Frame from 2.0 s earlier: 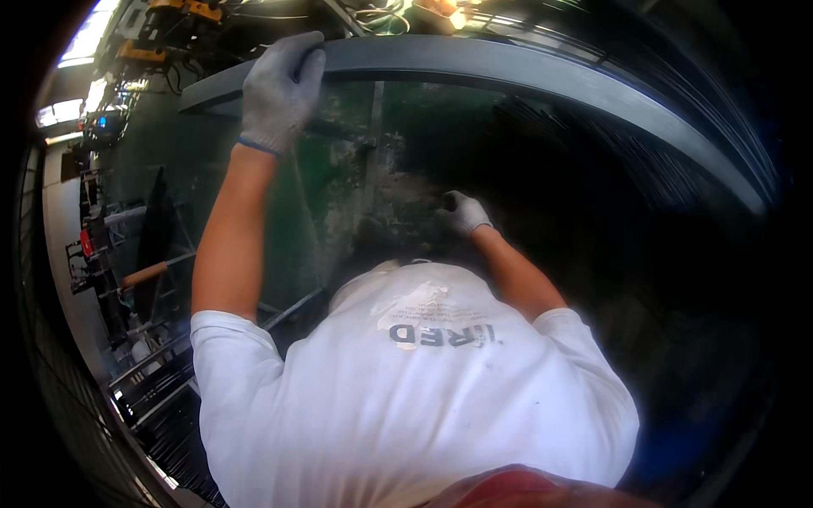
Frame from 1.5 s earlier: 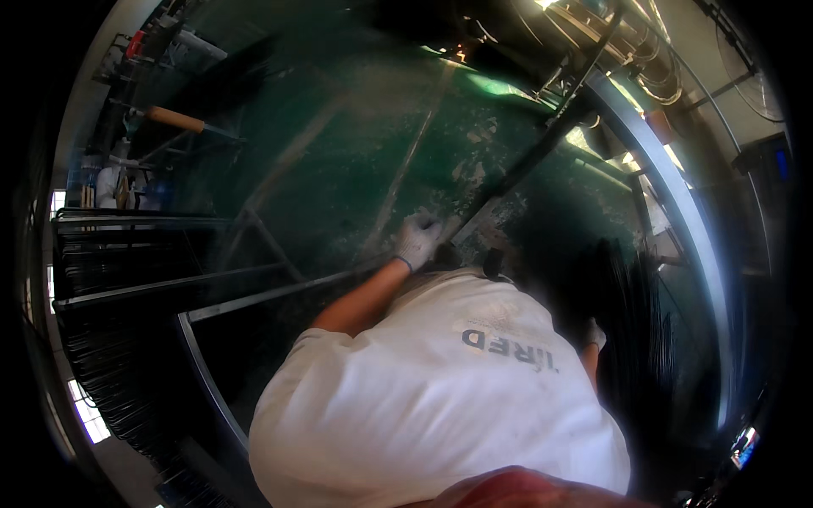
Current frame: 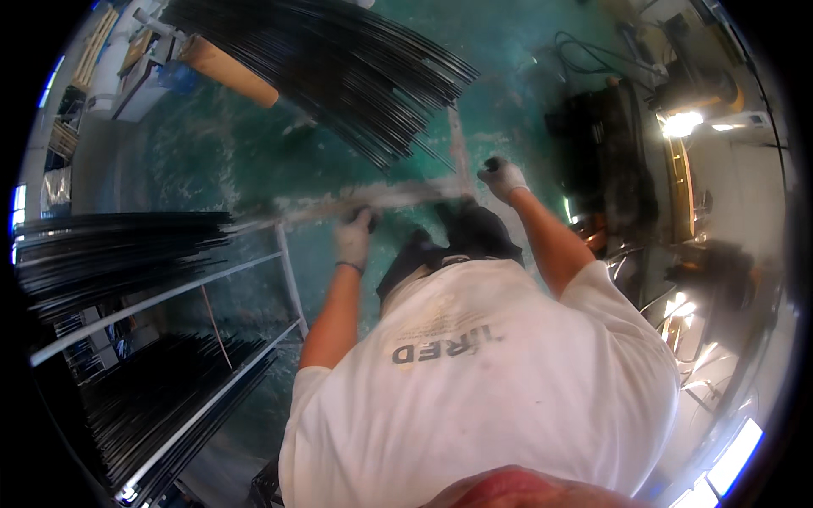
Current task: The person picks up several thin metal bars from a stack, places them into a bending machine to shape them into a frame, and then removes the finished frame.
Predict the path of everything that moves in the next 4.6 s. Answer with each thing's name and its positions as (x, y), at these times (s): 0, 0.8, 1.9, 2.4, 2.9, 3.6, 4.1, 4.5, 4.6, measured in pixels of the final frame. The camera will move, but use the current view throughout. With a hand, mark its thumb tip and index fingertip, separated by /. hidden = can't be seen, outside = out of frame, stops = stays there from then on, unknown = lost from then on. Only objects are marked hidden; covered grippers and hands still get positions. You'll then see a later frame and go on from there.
bundle of thin black metal bars: hidden (373, 56) (371, 29) (380, 36) (420, 105) (631, 183) (687, 130) (699, 121) (700, 120)
left hand: (367, 211)/(370, 209) (397, 161)/(395, 169) (392, 120)/(393, 125) (394, 72)/(403, 78) (395, 65)/(405, 71) (577, 9)/(579, 13) (690, 30)/(691, 31) (677, 36)/(683, 43) (667, 19)/(674, 28)
right hand: (480, 173)/(488, 163) (433, 88)/(437, 83) (417, 53)/(423, 66) (501, 126)/(515, 131) (590, 321)/(599, 323) (647, 344)/(649, 344) (669, 332)/(668, 338) (708, 233)/(707, 233) (713, 253)/(711, 252)

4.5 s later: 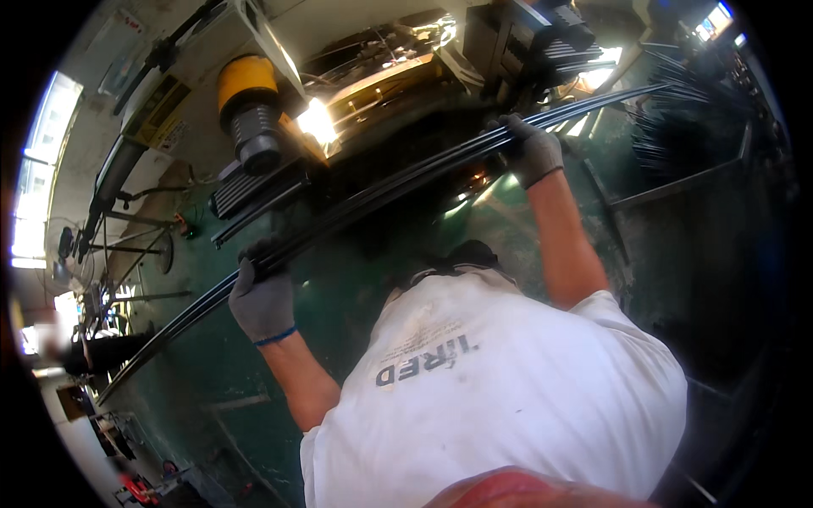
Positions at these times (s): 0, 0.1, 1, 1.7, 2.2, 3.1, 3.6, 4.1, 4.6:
bundle of thin black metal bars: (375, 194) (368, 189) (325, 152) (315, 148) (321, 145) (321, 140) (325, 126) (336, 120) (336, 120)
left hand: (245, 265)/(247, 249) (218, 272)/(221, 253) (185, 240)/(194, 225) (183, 245)/(187, 235) (190, 231)/(195, 222) (186, 250)/(198, 235) (240, 265)/(252, 258) (266, 253)/(277, 251) (304, 274)/(302, 277)
right hand: (514, 118)/(512, 116) (534, 101)/(530, 101) (476, 72)/(471, 74) (476, 61)/(478, 63) (497, 60)/(493, 58) (457, 65)/(462, 76) (494, 53)/(492, 64) (481, 65)/(480, 80) (500, 57)/(499, 61)

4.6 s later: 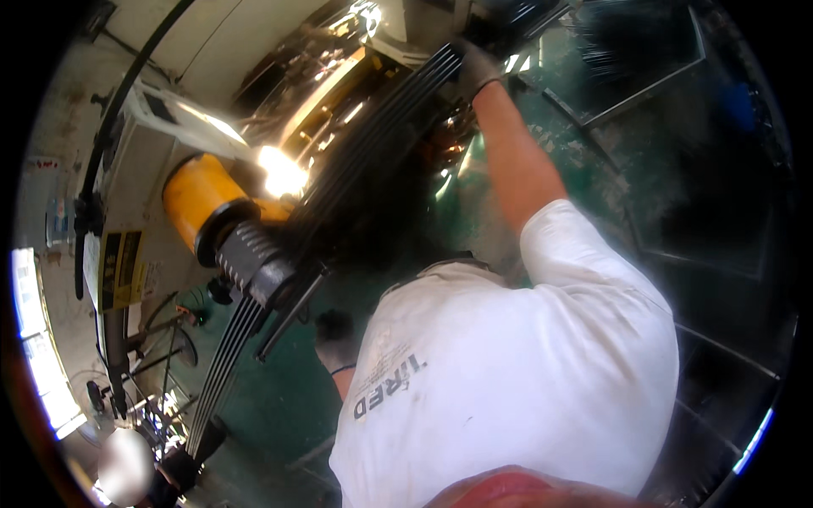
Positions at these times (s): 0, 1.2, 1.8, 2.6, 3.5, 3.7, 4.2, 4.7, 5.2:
bundle of thin black metal bars: (324, 190) (375, 100) (375, 100) (375, 100) (318, 180) (323, 189) (323, 171) (336, 165) (336, 168)
left hand: (342, 326)/(341, 328) (399, 238)/(403, 238) (377, 302)/(377, 296) (379, 292)/(381, 286) (110, 455)/(102, 420) unknown
right hand: (456, 36)/(454, 41) (483, 154)/(493, 162) (461, 143)/(457, 173) (430, 232)/(430, 242) (414, 35)/(406, 40) (415, 34)/(407, 40) (412, 38)/(405, 41) stops

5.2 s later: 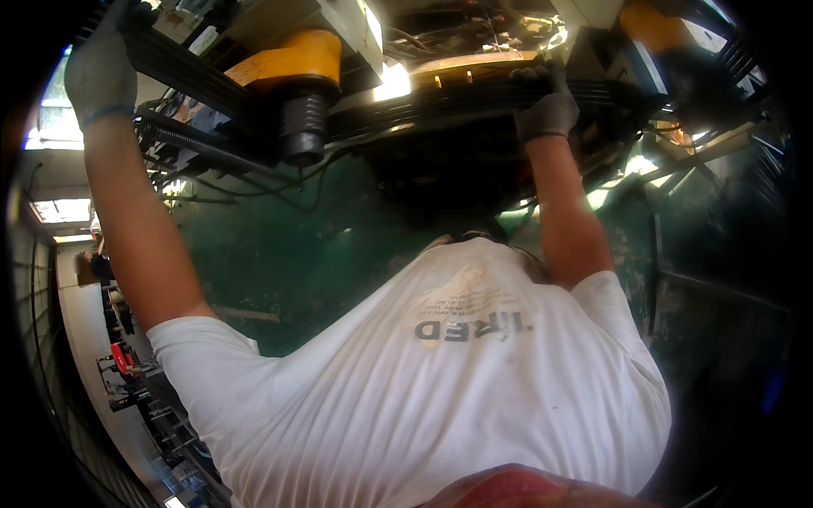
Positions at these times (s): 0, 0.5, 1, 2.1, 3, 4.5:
bundle of thin black metal bars: (413, 112) (414, 118) (428, 121) (549, 239) (707, 362) hidden
left hand: (121, 23)/outside (113, 40)/(119, 23) (113, 67)/(121, 66) (168, 290)/(179, 274) (635, 343)/(633, 345) (486, 467)/(484, 465)
right hand: (556, 67)/(545, 66) (572, 82)/(562, 80) (560, 82)/(551, 80) (636, 199)/(629, 196) (777, 331)/(773, 333) (556, 344)/(555, 326)

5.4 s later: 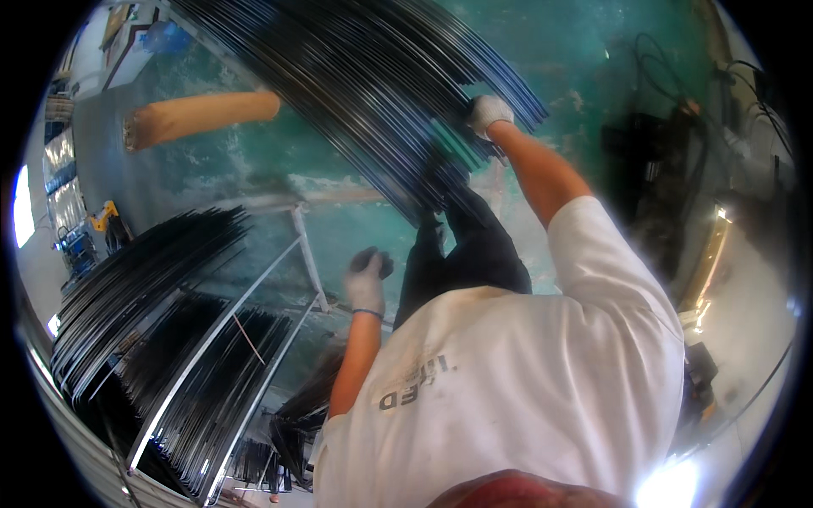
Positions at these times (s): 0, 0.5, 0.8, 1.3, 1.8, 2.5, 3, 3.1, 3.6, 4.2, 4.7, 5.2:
bundle of thin black metal bars: (387, 57) (394, 55) (391, 60) (389, 56) (385, 82) (462, 271) (518, 330) (524, 338) (610, 383) (645, 384) (683, 335) (729, 339)
single thin black metal bar: hidden hidden hidden hidden hidden (542, 173) (542, 173) (542, 173) (523, 172) hidden hidden hidden
left hand: (378, 255)/(376, 248) (387, 238)/(386, 232) (388, 245)/(387, 237) (397, 242)/(395, 235) (397, 196)/(406, 197) (415, 168)/(411, 188) (540, 351)/(530, 355) (564, 378)/(542, 382) (638, 409)/(620, 410) (686, 395)/(676, 392) (754, 258)/(750, 256) unknown
right hand: (471, 118)/(476, 111) (466, 123)/(465, 106) (456, 113)/(456, 119) (447, 121)/(448, 121) (474, 191)/(497, 200) (549, 370)/(548, 378) (553, 353)/(553, 349) (559, 347)/(559, 342) (585, 261)/(582, 256) (612, 377)/(616, 373) (622, 385)/(625, 387) (647, 422)/(654, 419)

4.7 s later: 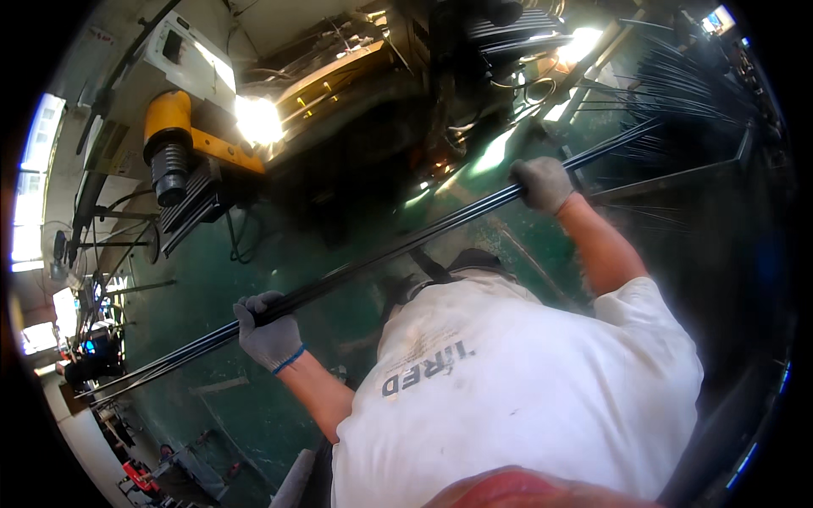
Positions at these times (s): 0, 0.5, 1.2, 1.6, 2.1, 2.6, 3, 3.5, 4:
bundle of thin black metal bars: (375, 259) (293, 230) (235, 200) (228, 179) (250, 146) (247, 145) (250, 152) (249, 151) (255, 136)
left hand: (232, 305)/(239, 304) (166, 283)/(172, 283) (118, 284)/(120, 272) (137, 257)/(143, 245) (151, 228)/(155, 219) (150, 226)/(155, 217) (165, 232)/(165, 224) (167, 228)/(168, 221) (151, 230)/(158, 223)
right hand: (522, 182)/(522, 177) (542, 133)/(532, 110) (422, 95)/(417, 93) (379, 69)/(375, 71) (380, 50)/(380, 54) (381, 50)/(384, 53) (377, 59)/(383, 60) (381, 56)/(385, 55) (406, 47)/(406, 46)

